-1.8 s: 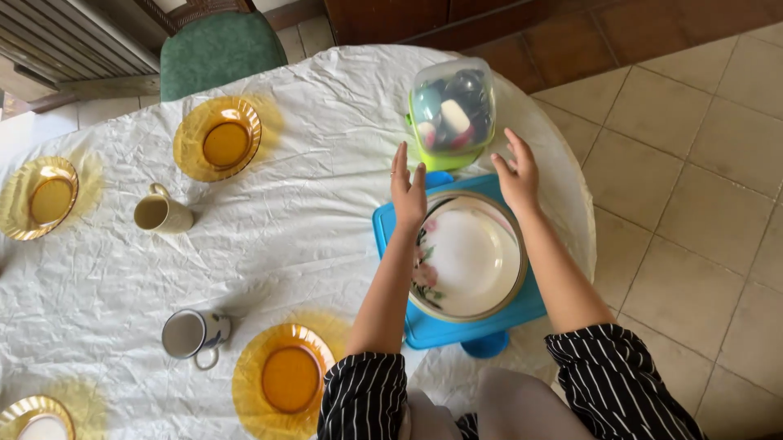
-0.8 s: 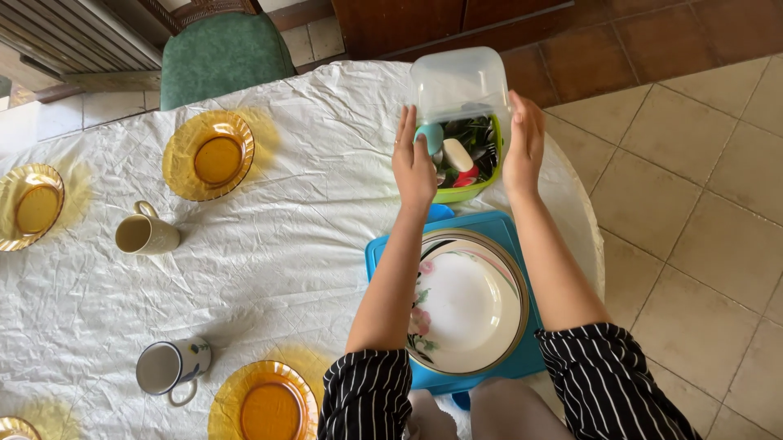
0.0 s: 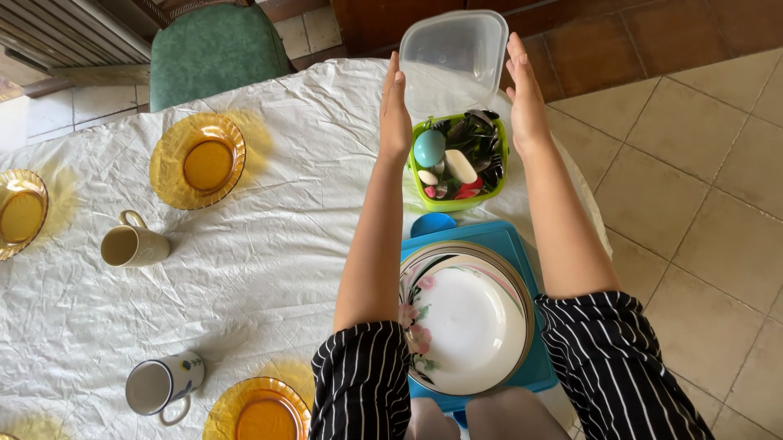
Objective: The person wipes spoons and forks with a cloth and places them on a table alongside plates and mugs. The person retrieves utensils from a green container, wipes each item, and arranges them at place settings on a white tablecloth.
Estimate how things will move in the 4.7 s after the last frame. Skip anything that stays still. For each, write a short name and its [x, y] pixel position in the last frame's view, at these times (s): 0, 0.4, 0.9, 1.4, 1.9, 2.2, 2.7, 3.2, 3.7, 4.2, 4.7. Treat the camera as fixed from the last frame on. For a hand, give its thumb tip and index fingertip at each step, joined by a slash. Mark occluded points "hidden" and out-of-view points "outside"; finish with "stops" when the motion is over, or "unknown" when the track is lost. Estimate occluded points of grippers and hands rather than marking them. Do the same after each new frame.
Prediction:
metal spoon: hidden hidden hidden hidden [499, 158] [518, 157] [503, 214] [351, 336] [325, 392] [318, 397] [309, 414]
pink and green cloth: [353, 406] [353, 406] [353, 406] [353, 406] [353, 406] [353, 406] [353, 406] [353, 406] [341, 436] [331, 401] [302, 403]
left hand: [399, 73]/[394, 53] [401, 113]/[403, 85] [459, 200]/[467, 165] [461, 199]/[469, 165] [452, 200]/[460, 165] [454, 194]/[463, 159] [475, 226]/[478, 198] [361, 348]/[357, 325] [329, 404]/[326, 385] [322, 409]/[320, 389] [313, 423]/[311, 402]
right hand: [524, 55]/[514, 34] [516, 100]/[514, 76] [501, 180]/[505, 155] [503, 178]/[505, 152] [503, 167]/[503, 157] [538, 150]/[535, 141] [544, 184]/[537, 174] [367, 316]/[356, 302] [340, 424]/[328, 408] [340, 404]/[330, 400] [306, 420]/[298, 412]

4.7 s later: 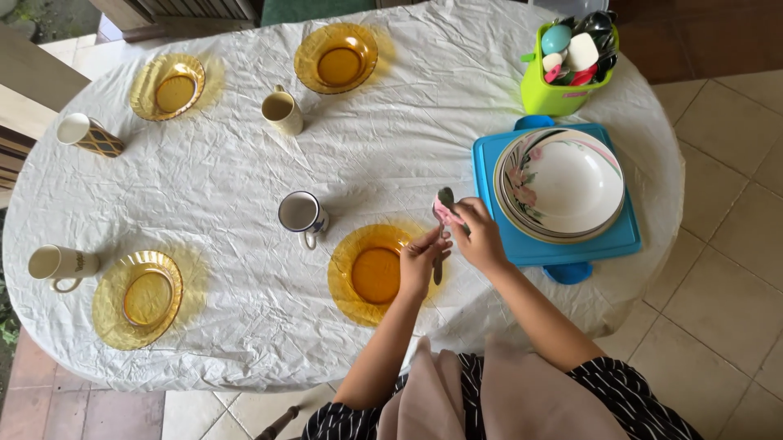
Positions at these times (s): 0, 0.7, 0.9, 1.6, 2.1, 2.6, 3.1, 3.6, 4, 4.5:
metal spoon: [439, 235] [427, 227] [430, 238] [443, 235] [441, 222] [461, 238] [464, 240] [462, 243] [460, 237] [454, 219]
pink and green cloth: [447, 210] [438, 224] [440, 211] [450, 226] [459, 244] [476, 215] [481, 208] [473, 223] [469, 227] [472, 238]
left hand: [444, 240]/[441, 227] [430, 239]/[426, 223] [433, 246]/[431, 232] [446, 246]/[441, 233] [442, 234]/[438, 218] [460, 244]/[462, 228] [466, 250]/[468, 234] [465, 246]/[471, 236] [462, 240]/[466, 224] [454, 226]/[458, 211]
right hand: [452, 219]/[450, 208] [434, 228]/[432, 221] [443, 221]/[439, 212] [453, 234]/[452, 226] [453, 250]/[457, 249] [479, 215]/[482, 212] [483, 206]/[489, 204] [471, 223]/[475, 225] [467, 231]/[470, 231] [467, 242]/[471, 246]

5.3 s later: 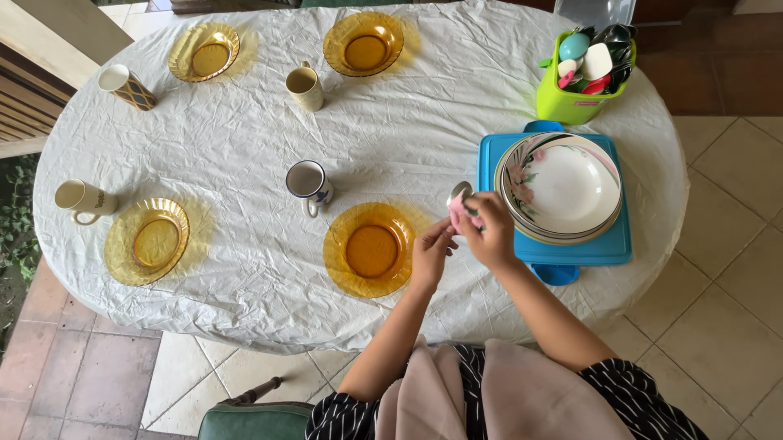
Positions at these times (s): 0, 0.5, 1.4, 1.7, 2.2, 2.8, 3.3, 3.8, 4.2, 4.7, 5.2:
metal spoon: [454, 218] [451, 223] [456, 239] [450, 236] [454, 230] [460, 226] [448, 201] [456, 205] [483, 243] [461, 228] [431, 228]
pink and green cloth: [462, 211] [468, 198] [460, 201] [457, 212] [461, 210] [468, 200] [462, 217] [473, 227] [490, 205] [485, 205] [438, 204]
left hand: [452, 227]/[454, 216] [442, 223]/[452, 219] [459, 235]/[453, 217] [454, 232]/[448, 214] [459, 227]/[453, 205] [464, 227]/[457, 201] [449, 208]/[441, 185] [459, 210]/[451, 189] [484, 238]/[480, 218] [465, 233]/[459, 214] [435, 229]/[437, 215]
right hand: [463, 209]/[463, 211] [469, 194]/[471, 195] [461, 202]/[462, 199] [456, 211]/[458, 210] [461, 211]/[462, 211] [473, 201]/[473, 198] [464, 223]/[463, 220] [475, 229]/[472, 229] [491, 201]/[492, 199] [486, 202]/[487, 205] [441, 200]/[443, 202]

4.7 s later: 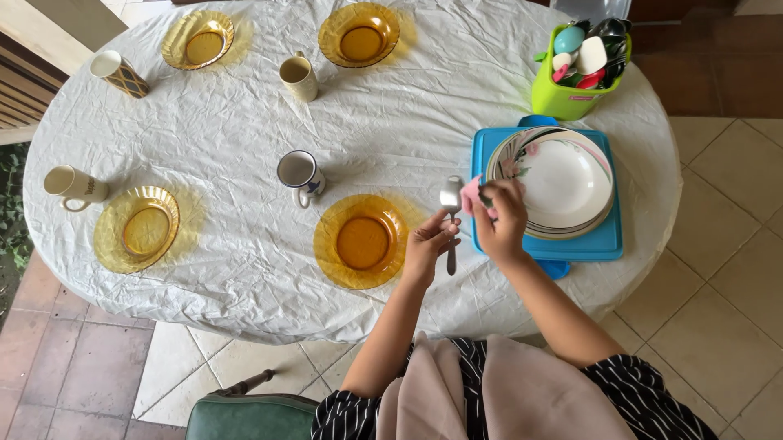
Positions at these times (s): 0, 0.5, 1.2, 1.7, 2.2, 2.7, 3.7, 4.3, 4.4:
metal spoon: [451, 221] [422, 220] [401, 218] [404, 222] [424, 226] [433, 229] [444, 239] [442, 255] [440, 252]
pink and green cloth: [475, 197] [428, 195] [409, 201] [414, 201] [442, 208] [448, 224] [470, 241] [459, 236] [459, 234]
left hand: [455, 226]/[450, 207] [426, 222]/[429, 208] [401, 217]/[408, 207] [410, 223]/[410, 212] [426, 226]/[428, 215] [435, 228]/[430, 218] [446, 237]/[443, 231] [446, 256]/[443, 251] [443, 260]/[440, 255]
right hand: [476, 194]/[477, 197] [431, 192]/[433, 194] [412, 198]/[411, 199] [403, 198]/[419, 189] [437, 203]/[443, 204] [445, 219]/[445, 219] [461, 239]/[464, 237] [451, 230]/[460, 240] [451, 228]/[458, 239]

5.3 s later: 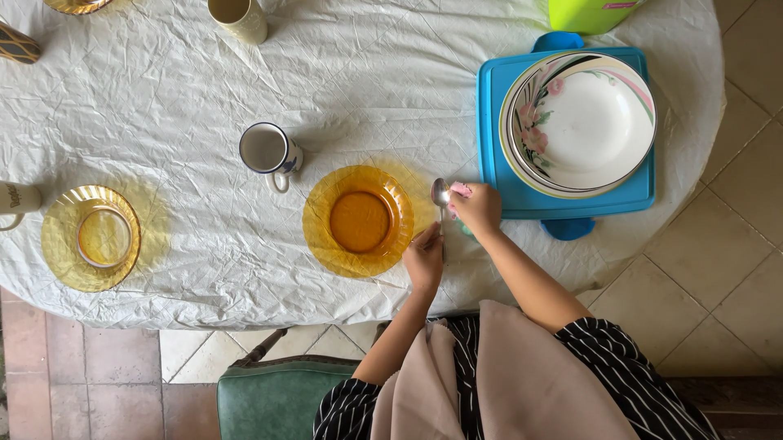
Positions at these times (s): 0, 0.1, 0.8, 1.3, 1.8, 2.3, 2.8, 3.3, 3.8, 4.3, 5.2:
pink and green cloth: [460, 198] [460, 199] [460, 210] [523, 161] outside outside outside outside outside [546, 176] [502, 193]
metal fork: hidden hidden hidden hidden hidden hidden hidden outside outside [509, 214] [483, 233]
left hand: [440, 239]/[435, 222] [440, 235]/[434, 218] [441, 230]/[434, 210] [485, 164]/[476, 141] outside outside outside outside outside [513, 186]/[509, 171] [483, 209]/[484, 193]
right hand: [448, 194]/[454, 207] [448, 197]/[454, 209] [448, 208]/[457, 223] [514, 156]/[519, 169] outside outside outside outside outside [532, 156]/[553, 149] [505, 196]/[497, 184]

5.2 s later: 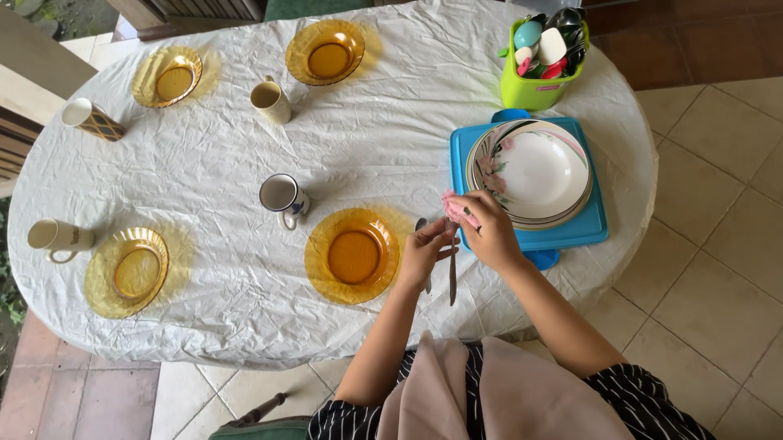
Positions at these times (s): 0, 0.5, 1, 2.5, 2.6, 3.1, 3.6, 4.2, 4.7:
pink and green cloth: [456, 208] [457, 224] [445, 221] [422, 194] [411, 212] [416, 221] [417, 211] [418, 222] [422, 232]
metal fork: [453, 254] [449, 247] [439, 250] [415, 242] [415, 244] [417, 243] [417, 238] [414, 234] [410, 242]
left hand: [450, 232]/[451, 220] [451, 226]/[448, 210] [441, 231]/[438, 218] [413, 224]/[414, 212] [411, 221]/[411, 207] [415, 226]/[415, 209] [418, 224]/[414, 203] [412, 216]/[410, 196] [417, 231]/[412, 207]
right hand: [460, 211]/[451, 200] [452, 222]/[445, 216] [446, 222]/[436, 216] [427, 199]/[420, 191] [416, 217]/[405, 212] [415, 220]/[404, 217] [421, 213]/[410, 204] [421, 221]/[410, 217] [425, 227]/[413, 225]

